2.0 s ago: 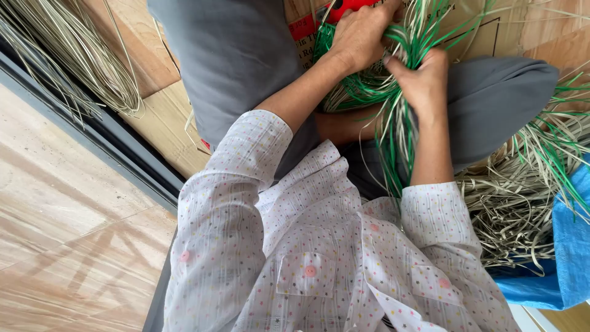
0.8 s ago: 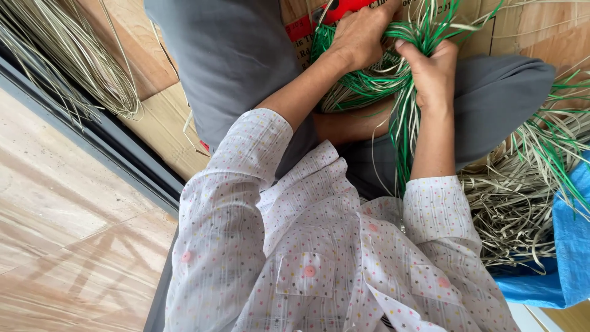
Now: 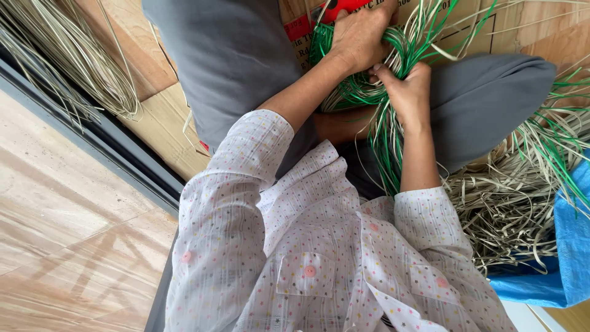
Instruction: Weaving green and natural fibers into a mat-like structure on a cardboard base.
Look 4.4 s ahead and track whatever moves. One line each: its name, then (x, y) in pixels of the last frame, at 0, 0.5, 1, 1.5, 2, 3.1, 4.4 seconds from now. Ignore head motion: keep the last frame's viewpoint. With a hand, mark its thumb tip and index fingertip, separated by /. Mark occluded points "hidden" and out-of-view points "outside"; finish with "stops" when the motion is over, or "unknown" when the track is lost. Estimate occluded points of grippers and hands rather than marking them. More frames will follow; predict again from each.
green and natural fiber woven mat: (371, 78) (373, 79) (376, 77) (376, 76) (371, 82) (374, 80) (366, 49)
left hand: (374, 47)/(389, 23) (373, 48)/(388, 22) (385, 54)/(390, 24) (388, 44)/(393, 20) (384, 49)/(392, 24) (385, 47)/(393, 15) outside
right hand: (375, 64)/(373, 67) (392, 63)/(393, 69) (401, 42)/(403, 43) (399, 38)/(406, 41) (387, 64)/(389, 71) (396, 58)/(397, 59) (359, 110)/(360, 103)

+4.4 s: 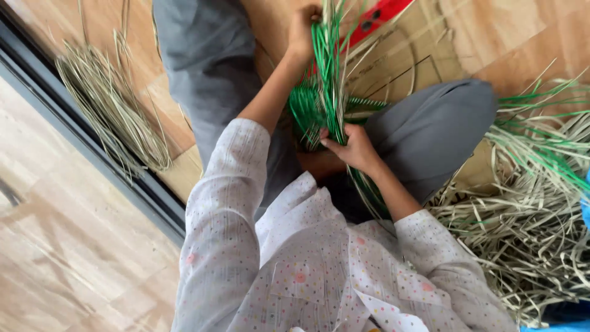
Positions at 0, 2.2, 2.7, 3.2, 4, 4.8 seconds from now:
green and natural fiber woven mat: (323, 100) (325, 102) (328, 110) (324, 96) (320, 97) (320, 100)
right hand: (322, 141)/(322, 135) (326, 204)/(328, 197) (392, 260)/(392, 248) outside/(412, 309) (289, 138)/(289, 105) (338, 111)/(342, 108)

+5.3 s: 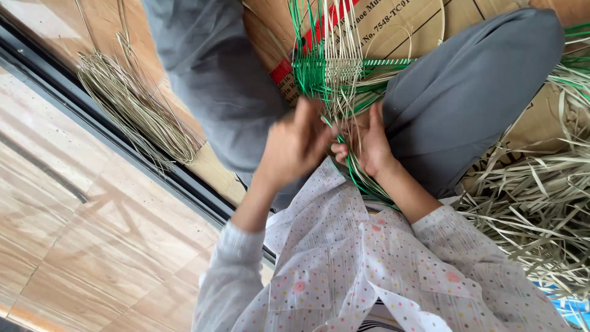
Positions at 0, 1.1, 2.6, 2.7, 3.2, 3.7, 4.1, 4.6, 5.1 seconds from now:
green and natural fiber woven mat: (334, 74) (327, 81) (339, 78) (338, 84) (330, 89) stops
left hand: (336, 132)/(325, 109) (291, 71)/(282, 46) (305, 66)/(287, 63) (299, 70)/(293, 68) (280, 68)/(288, 65) (279, 57)/(286, 64) (280, 59)/(284, 62) (288, 57)/(284, 64) (288, 57)/(286, 64)
right hand: (375, 100)/(331, 125) (375, 38)/(377, 5) unknown

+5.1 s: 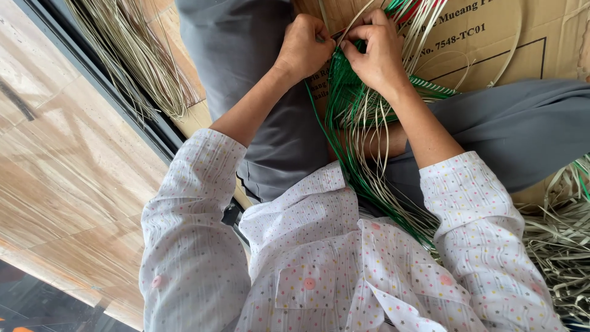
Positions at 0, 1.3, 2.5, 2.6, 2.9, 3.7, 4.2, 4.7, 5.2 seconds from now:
green and natural fiber woven mat: (361, 97) (369, 89) (364, 93) (364, 96) (364, 105) (382, 94) (362, 100) stops
long green fiber strand: (318, 120) hidden (349, 106) (350, 112) (357, 122) (494, 156) (416, 167) (413, 183) (412, 175)
left hand: (331, 42)/(326, 50) (344, 27)/(351, 33) (341, 52)/(339, 50) (337, 58)/(340, 49) (337, 59)/(338, 53) (338, 48)/(343, 50) (334, 45)/(336, 55) (323, 49)/(327, 50) (323, 47)/(324, 49)
right hand: (340, 43)/(344, 43) (345, 49)/(339, 43) (349, 55)/(354, 54) (349, 56)/(355, 56) (351, 66)/(354, 65) unknown

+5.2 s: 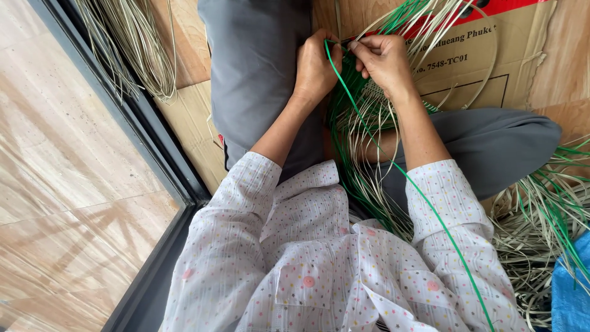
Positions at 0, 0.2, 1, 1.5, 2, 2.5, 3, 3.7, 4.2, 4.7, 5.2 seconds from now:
green and natural fiber woven mat: (366, 98) (365, 98) (373, 90) (371, 90) (369, 88) (369, 87) (366, 91) (373, 87) (382, 84) (368, 91) (364, 94)
long green fiber strand: (406, 175) (401, 182) (458, 106) (368, 65) (269, 45) (265, 44) (253, 47) (360, 15) (343, 17) (345, 22) (345, 22)
left hand: (336, 46)/(337, 48) (338, 45)/(341, 46) (357, 39)/(346, 46) (349, 46)/(352, 50) (355, 41)/(352, 46) (349, 34)/(345, 45) (351, 49)/(354, 45) (354, 44)/(348, 56) (356, 35)/(343, 49) stops

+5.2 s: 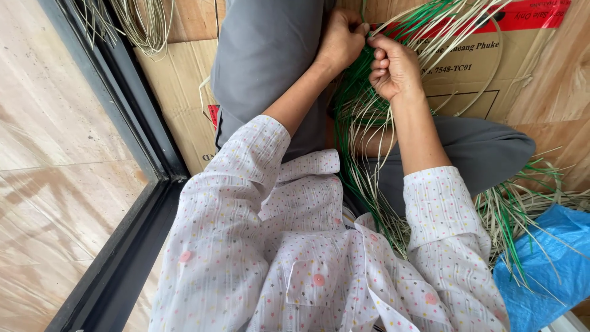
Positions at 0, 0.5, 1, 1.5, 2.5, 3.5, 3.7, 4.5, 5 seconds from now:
green and natural fiber woven mat: (371, 89) (372, 88) (376, 84) (374, 86) (385, 80) (372, 84) (373, 85) (373, 89) (384, 81)
long green fiber strand: (364, 9) (363, 6) hidden hidden hidden (437, 78) (447, 76) (326, 41) (390, 93)
left hand: (370, 26)/(356, 37) (369, 26)/(369, 36) (364, 25)/(367, 32) (368, 35)/(369, 37) (378, 29)/(371, 41) (369, 17)/(361, 31) (375, 16)/(360, 28) (375, 30)/(373, 35) (368, 27)/(363, 35)
right hand: (369, 38)/(375, 37) (370, 46)/(366, 32) (371, 37)/(368, 47) (372, 36)/(367, 44) outside/(396, 31) (377, 28)/(372, 28) (375, 38)/(369, 28) (374, 47)/(367, 52) (408, 136)/(406, 135)

